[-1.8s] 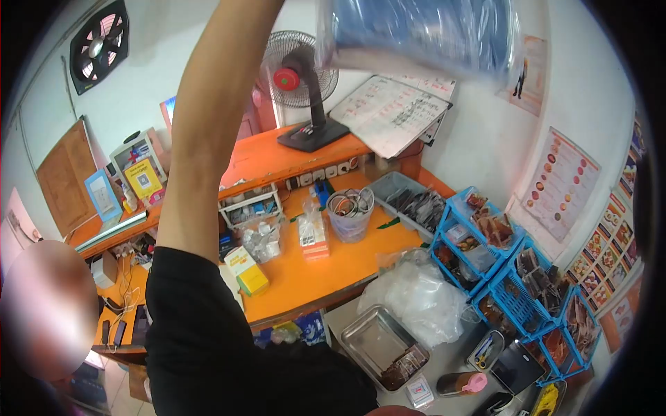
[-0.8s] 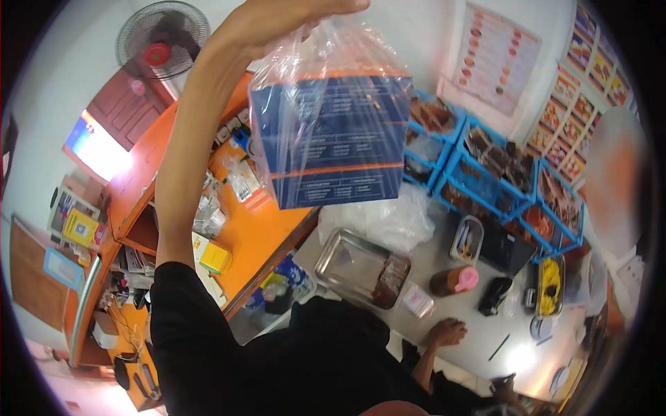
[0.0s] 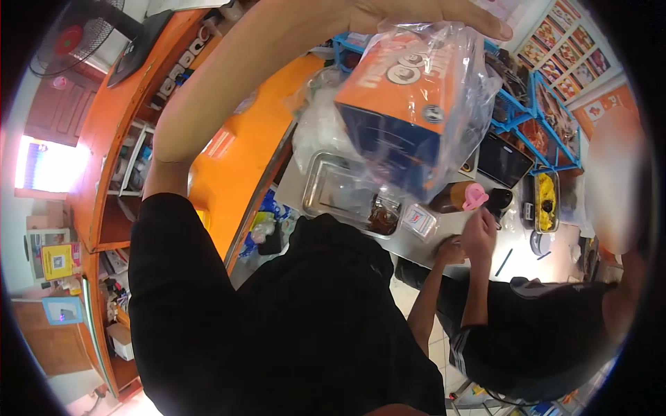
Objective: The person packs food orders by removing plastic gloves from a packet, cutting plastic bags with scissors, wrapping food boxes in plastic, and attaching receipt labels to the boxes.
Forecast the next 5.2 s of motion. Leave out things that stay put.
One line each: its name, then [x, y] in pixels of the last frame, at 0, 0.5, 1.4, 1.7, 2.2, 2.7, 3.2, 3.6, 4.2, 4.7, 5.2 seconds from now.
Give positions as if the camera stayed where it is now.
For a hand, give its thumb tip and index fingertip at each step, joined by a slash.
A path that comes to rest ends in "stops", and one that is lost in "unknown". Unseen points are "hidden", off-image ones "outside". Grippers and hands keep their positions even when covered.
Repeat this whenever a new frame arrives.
orange and blue food boxes in a clear plastic bag: [408, 109] [419, 102] [419, 130] [431, 141] [442, 150] stops
small clear plastic pouch: hidden hidden hidden hidden hidden [340, 171] [341, 166] [336, 160] [353, 187] [383, 177] [337, 185]
left hand: [523, 49]/[469, 39] [494, 54]/[466, 43] [458, 140]/[449, 138] [463, 153]/[457, 150] [380, 145]/[378, 152] [354, 147]/[352, 156] [337, 147]/[344, 150] [331, 145]/[327, 152] [358, 182]/[354, 184] [338, 135]/[342, 139] [313, 185]/[318, 186]
right hand: [457, 234]/[462, 239] [447, 179]/[442, 174] [453, 145]/[447, 142] [463, 155]/[463, 159] [475, 156]/[456, 139] [440, 116]/[432, 104] [397, 72]/[397, 71] [442, 155]/[447, 147] [356, 189]/[362, 175] [370, 176]/[375, 172] [327, 187]/[329, 178]

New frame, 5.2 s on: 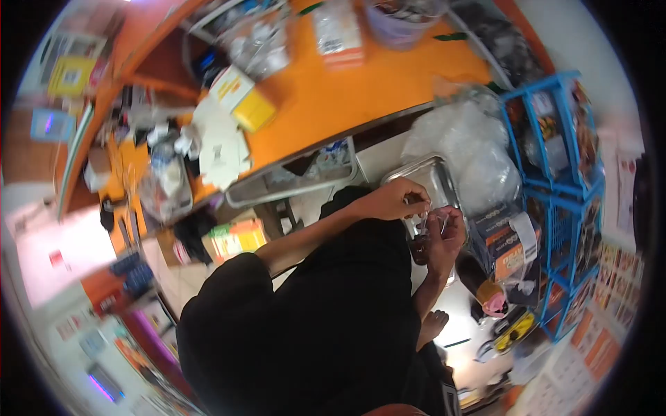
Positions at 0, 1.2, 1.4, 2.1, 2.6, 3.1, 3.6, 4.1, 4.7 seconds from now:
large blue glove packet: hidden [329, 140] [329, 140] [327, 146] [303, 197] [294, 251] [525, 282] [612, 262] hidden
small blue glove packet: hidden hidden hidden hidden hidden [302, 200] [427, 69] outside outside
small clear plastic pouch: [441, 223] [343, 224] [338, 220] [333, 223] [334, 233] [336, 254] [471, 279] [518, 256] hidden
left hand: [428, 209]/[427, 210] [325, 167]/[323, 165] [335, 152]/[332, 144] [332, 140]/[332, 132] [299, 197]/[295, 187] [293, 220]/[310, 200] [454, 62]/[453, 54] [509, 37]/[502, 30] [529, 223]/[546, 213]
right hand: [432, 217]/[440, 211] [338, 219]/[342, 220] [333, 215]/[337, 216] [324, 220]/[328, 220] [331, 224]/[329, 233] [322, 241]/[325, 243] [475, 262]/[470, 264] [525, 231]/[524, 239] [528, 278]/[532, 284]

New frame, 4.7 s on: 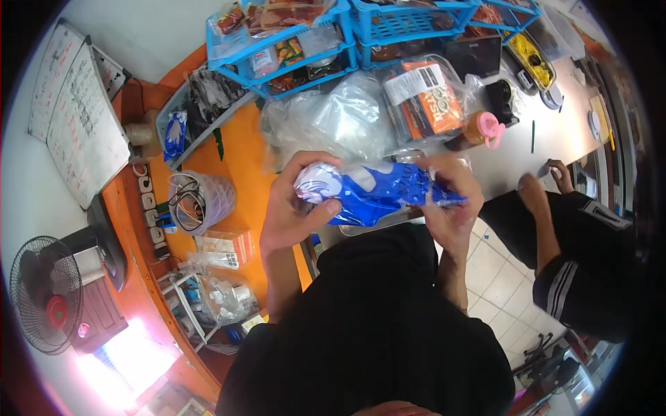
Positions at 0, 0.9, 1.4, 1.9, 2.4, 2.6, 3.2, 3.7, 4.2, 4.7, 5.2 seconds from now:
large blue glove packet: [375, 190] [451, 226] [381, 238] [375, 250] [393, 237] [412, 146] [426, 301] [429, 311] [419, 250] [383, 207] [312, 205]
left hand: [338, 204]/[332, 161] [410, 233]/[408, 222] [371, 168]/[361, 156] [356, 175]/[350, 160] [367, 212]/[352, 194] [391, 183]/[378, 177] [434, 338]/[438, 336] [417, 330]/[425, 325] [283, 225]/[292, 224] [319, 212]/[318, 213] [318, 202]/[321, 200]
right hand: [417, 185]/[433, 164] [451, 232]/[450, 212] [411, 139]/[398, 142] [404, 144]/[393, 141] [447, 183]/[436, 182] [453, 166]/[447, 167] [510, 294]/[493, 291] [493, 294]/[485, 295] [500, 273]/[482, 269] [398, 243]/[388, 209] [397, 192]/[393, 189]

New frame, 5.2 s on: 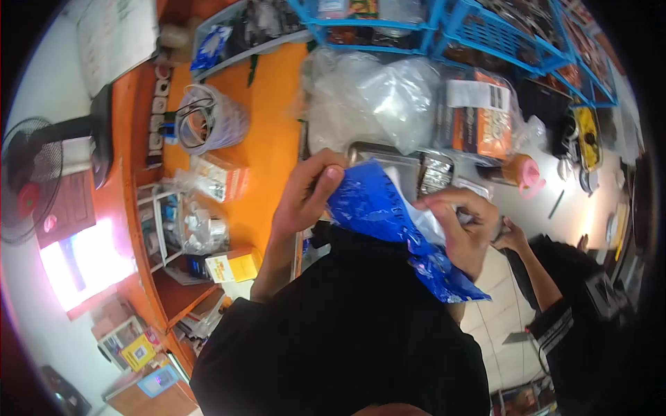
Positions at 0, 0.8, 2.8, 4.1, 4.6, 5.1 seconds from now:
large blue glove packet: [395, 224] [458, 256] [178, 248] [208, 249] stops
stack of clear plastic gloves: [421, 218] [448, 179] [432, 178] [404, 171] [414, 176] [397, 178]
left hand: [340, 175]/[343, 174] [392, 215]/[385, 195] [191, 195]/[176, 194] [394, 167]/[393, 148] [388, 162]/[393, 144] [385, 167]/[386, 156]
right hand: [431, 203]/[428, 198] [440, 212]/[449, 193] [464, 172]/[472, 159] [453, 196]/[455, 186] [461, 200]/[460, 200] [551, 210]/[552, 212]

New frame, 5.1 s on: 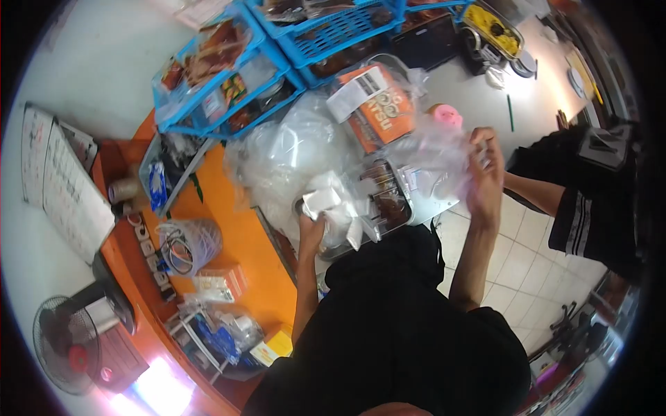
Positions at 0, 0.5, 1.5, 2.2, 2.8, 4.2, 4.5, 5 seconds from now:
orange and blue food boxes in a clear plastic bag: [375, 106] [375, 106] [332, 123] [342, 121] [342, 117] [352, 119] [356, 119] [358, 116]
single clear plastic glove: [432, 158] [464, 68] [360, 119] [361, 89] [358, 105] [365, 112] stops
left hand: [325, 209]/[322, 199] [387, 115]/[371, 97] [347, 108]/[346, 103] [356, 108]/[354, 101] [363, 110]/[355, 117] [379, 113]/[369, 114] [378, 113]/[365, 112] [372, 116]/[367, 108]
right hand: [467, 145]/[469, 145] [475, 66]/[463, 58] [362, 126]/[360, 117] [361, 108]/[366, 111] [379, 119]/[373, 114] [392, 139]/[389, 126] [479, 133]/[473, 128] [464, 136]/[465, 139]

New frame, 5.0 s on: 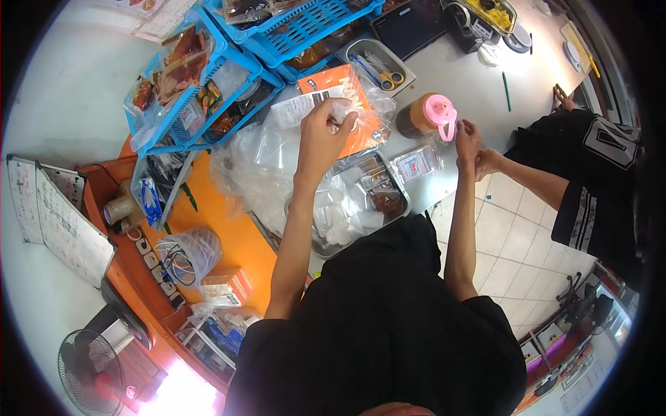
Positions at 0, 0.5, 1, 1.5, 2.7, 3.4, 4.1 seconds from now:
orange and blue food boxes in a clear plastic bag: [341, 111] [343, 115] [328, 116] [326, 122] [328, 122] [336, 122] [334, 121]
single clear plastic glove: [341, 111] [345, 118] [328, 151] [360, 149] [377, 139] [386, 139] [383, 138]
small clear plastic pouch: [462, 128] [429, 145] [429, 145] [429, 145] hidden hidden hidden
left hand: [355, 116]/[349, 106] [339, 103]/[342, 122] [323, 148]/[330, 142] [334, 170]/[324, 138] [366, 144]/[359, 133] [375, 140]/[372, 130] [377, 139]/[373, 129]
right hand: [459, 120]/[460, 122] [396, 157]/[401, 149] [344, 154]/[346, 142] [359, 155]/[351, 134] [366, 144]/[370, 134] [380, 148]/[384, 138] [374, 142]/[375, 131]

